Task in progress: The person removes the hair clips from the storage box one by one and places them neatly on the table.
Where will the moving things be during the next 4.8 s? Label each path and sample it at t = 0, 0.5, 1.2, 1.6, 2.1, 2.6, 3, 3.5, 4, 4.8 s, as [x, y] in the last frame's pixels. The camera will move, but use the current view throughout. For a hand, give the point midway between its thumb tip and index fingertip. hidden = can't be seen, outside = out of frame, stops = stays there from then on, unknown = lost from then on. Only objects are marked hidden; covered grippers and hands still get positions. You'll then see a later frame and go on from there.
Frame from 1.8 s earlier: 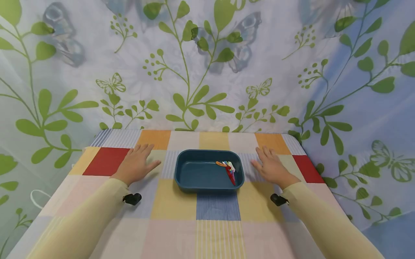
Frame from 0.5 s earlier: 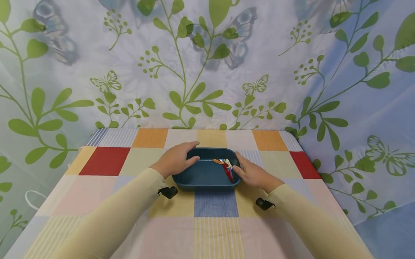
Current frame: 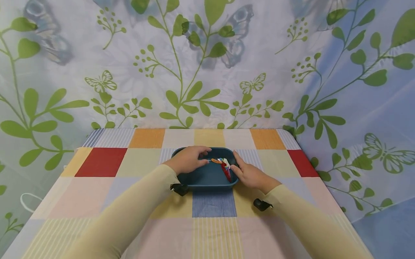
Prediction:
orange hair clip: [216, 161] [216, 161] [216, 161] [220, 161] [218, 163] [216, 164] [217, 163] [217, 161] [218, 159] [186, 147]
left hand: [213, 156] [221, 153] [223, 159] [221, 164] [220, 165] [220, 167] [220, 167] [220, 167] [223, 161] [190, 146]

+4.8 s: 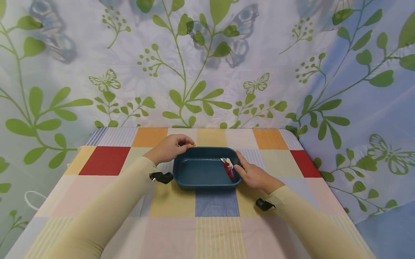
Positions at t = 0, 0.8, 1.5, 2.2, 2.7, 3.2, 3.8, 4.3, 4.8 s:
orange hair clip: [189, 146] [151, 151] [151, 154] [158, 158] [160, 157] [162, 161] [163, 162] stops
left hand: [194, 146] [153, 149] [152, 153] [160, 154] [163, 156] [166, 160] [166, 161] stops

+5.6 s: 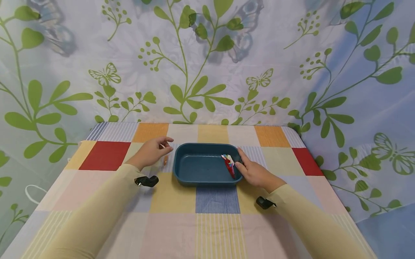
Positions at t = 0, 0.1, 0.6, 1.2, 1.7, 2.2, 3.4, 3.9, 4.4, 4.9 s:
red hair clip: [228, 163] [228, 163] [228, 163] [228, 163] [228, 163] [228, 163] [226, 164] [226, 163] [227, 161] [228, 154]
left hand: [176, 146] [181, 146] [207, 149] [227, 153] [232, 158] [231, 160] [229, 163] [230, 162] [230, 161] [232, 157]

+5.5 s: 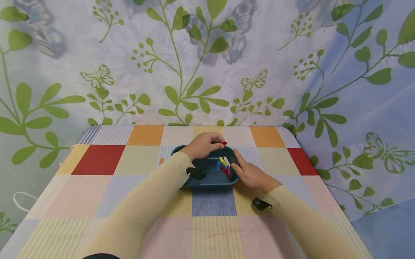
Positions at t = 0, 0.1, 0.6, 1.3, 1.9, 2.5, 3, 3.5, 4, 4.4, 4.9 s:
red hair clip: [223, 144] [221, 141] [202, 135] [165, 140] [154, 151] [154, 155] [156, 158] stops
left hand: [227, 146] [225, 144] [205, 138] [170, 143] [159, 154] [159, 158] stops

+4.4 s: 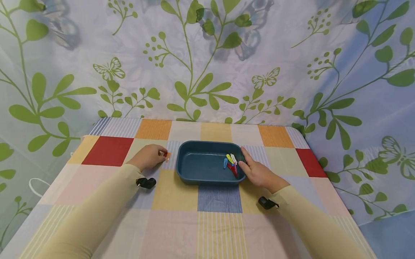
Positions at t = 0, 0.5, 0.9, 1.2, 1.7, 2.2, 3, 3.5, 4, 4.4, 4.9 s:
left hand: [168, 156] [168, 155] [168, 156] [168, 155] [167, 156] [167, 157] [167, 157] [166, 154] [177, 141] [192, 142] [207, 146]

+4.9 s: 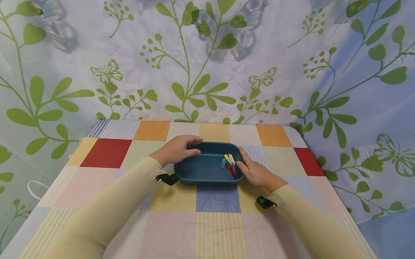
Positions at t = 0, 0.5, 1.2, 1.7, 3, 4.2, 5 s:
blue hair clip: [223, 163] [223, 163] [223, 163] [223, 163] [224, 163] [224, 159] [227, 153]
left hand: [204, 146] [215, 149] [225, 151] [229, 155] [229, 165] [228, 161] [231, 154]

